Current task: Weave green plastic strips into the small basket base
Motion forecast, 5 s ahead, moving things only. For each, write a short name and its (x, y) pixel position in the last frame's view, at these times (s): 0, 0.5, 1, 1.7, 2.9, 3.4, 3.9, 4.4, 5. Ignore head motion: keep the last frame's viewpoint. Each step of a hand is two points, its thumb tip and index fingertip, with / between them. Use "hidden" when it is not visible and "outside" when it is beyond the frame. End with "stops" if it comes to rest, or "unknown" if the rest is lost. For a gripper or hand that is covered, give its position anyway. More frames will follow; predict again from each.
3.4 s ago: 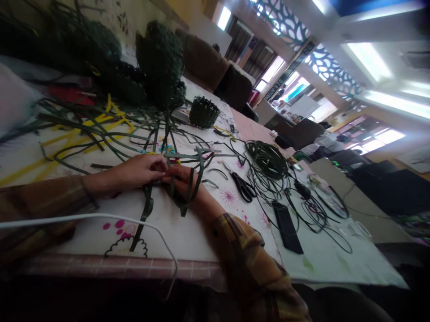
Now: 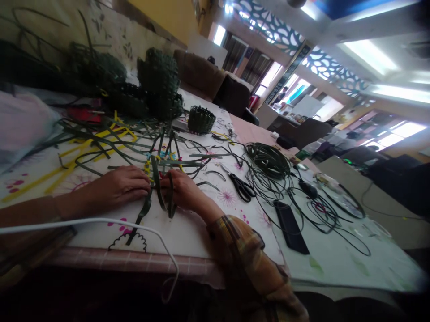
green strip basket base with colored ties: (162, 170) (163, 169) (162, 169) (170, 173) (179, 171) stops
small round green woven basket: (201, 121) (201, 121) (201, 121) (201, 121) (201, 121) (201, 121) (199, 119) (231, 126) (214, 120)
right hand: (160, 188)/(160, 194) (161, 186)/(160, 190) (161, 187)/(159, 190) (211, 186)/(206, 197) (243, 153)/(241, 158) (234, 145)/(231, 144) (209, 127)/(208, 113) (230, 134)/(231, 134) (218, 131)/(218, 125)

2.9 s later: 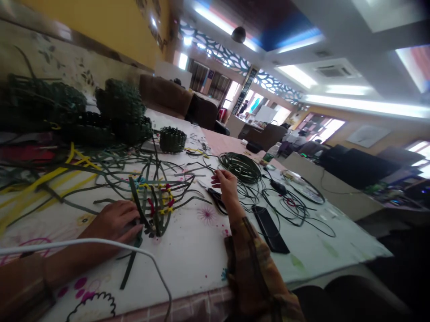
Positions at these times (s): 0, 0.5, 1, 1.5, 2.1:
small round green woven basket: (173, 140) (173, 140) (170, 140) (202, 143) (185, 140)
right hand: (214, 169)/(214, 173) (206, 162)/(203, 161) (181, 147)/(178, 134) (202, 150)/(204, 150) (190, 149)/(190, 144)

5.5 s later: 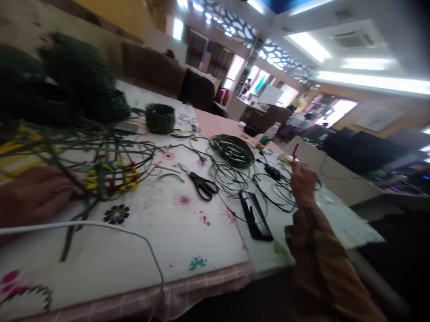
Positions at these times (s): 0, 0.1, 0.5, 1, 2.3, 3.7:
green strip basket base with colored ties: hidden (110, 177) (109, 179) (91, 169) (58, 119) (111, 160)
red pipe cleaner: hidden (273, 150) (125, 209) (117, 204) (104, 187) (108, 185)

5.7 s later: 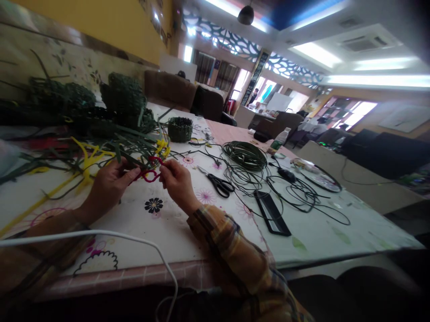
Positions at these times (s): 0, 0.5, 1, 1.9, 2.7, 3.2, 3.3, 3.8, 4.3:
green strip basket base with colored ties: (145, 157) (149, 162) (153, 170) (154, 172) (163, 187) (168, 193) (168, 191) (168, 188) (169, 187)
red pipe cleaner: (150, 178) (148, 196) (151, 191) (150, 185) (155, 195) (153, 205) (154, 204) (156, 197) (161, 201)
left hand: (141, 170)/(139, 167) (146, 174)/(145, 170) (147, 179)/(146, 182) (144, 175)/(142, 175) (158, 189)/(158, 193) (158, 187)/(159, 190) (158, 189)/(161, 191) (163, 201)/(159, 186) (163, 205)/(163, 197)
right hand: (158, 166)/(161, 171) (155, 178)/(156, 184) (149, 181)/(152, 184) (164, 180)/(166, 186) (163, 188)/(162, 190) (162, 204)/(160, 202) (162, 200)/(162, 205) (159, 197)/(155, 187) (168, 192)/(165, 194)

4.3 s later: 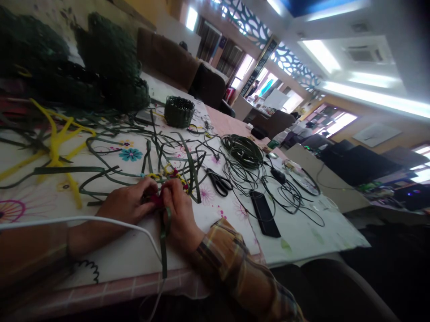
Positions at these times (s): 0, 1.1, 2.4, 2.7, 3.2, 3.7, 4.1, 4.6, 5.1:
red pipe cleaner: (155, 197) (149, 205) (150, 206) (146, 208) (148, 207) (153, 197) (154, 199) (148, 205) (146, 203)
left hand: (156, 202)/(156, 192) (154, 188)/(147, 194) (156, 197)/(152, 201) (159, 197)/(154, 201) (158, 198)/(154, 203) (160, 198)/(158, 199) (157, 197)/(158, 196) (155, 195)/(153, 196) (157, 188)/(153, 192)
right hand: (165, 188)/(160, 190) (167, 193)/(168, 197) (159, 213)/(157, 204) (160, 213)/(157, 205) (155, 209)/(152, 203) (162, 202)/(160, 199) (165, 200)/(163, 193) (160, 201)/(165, 211) (167, 187)/(167, 201)

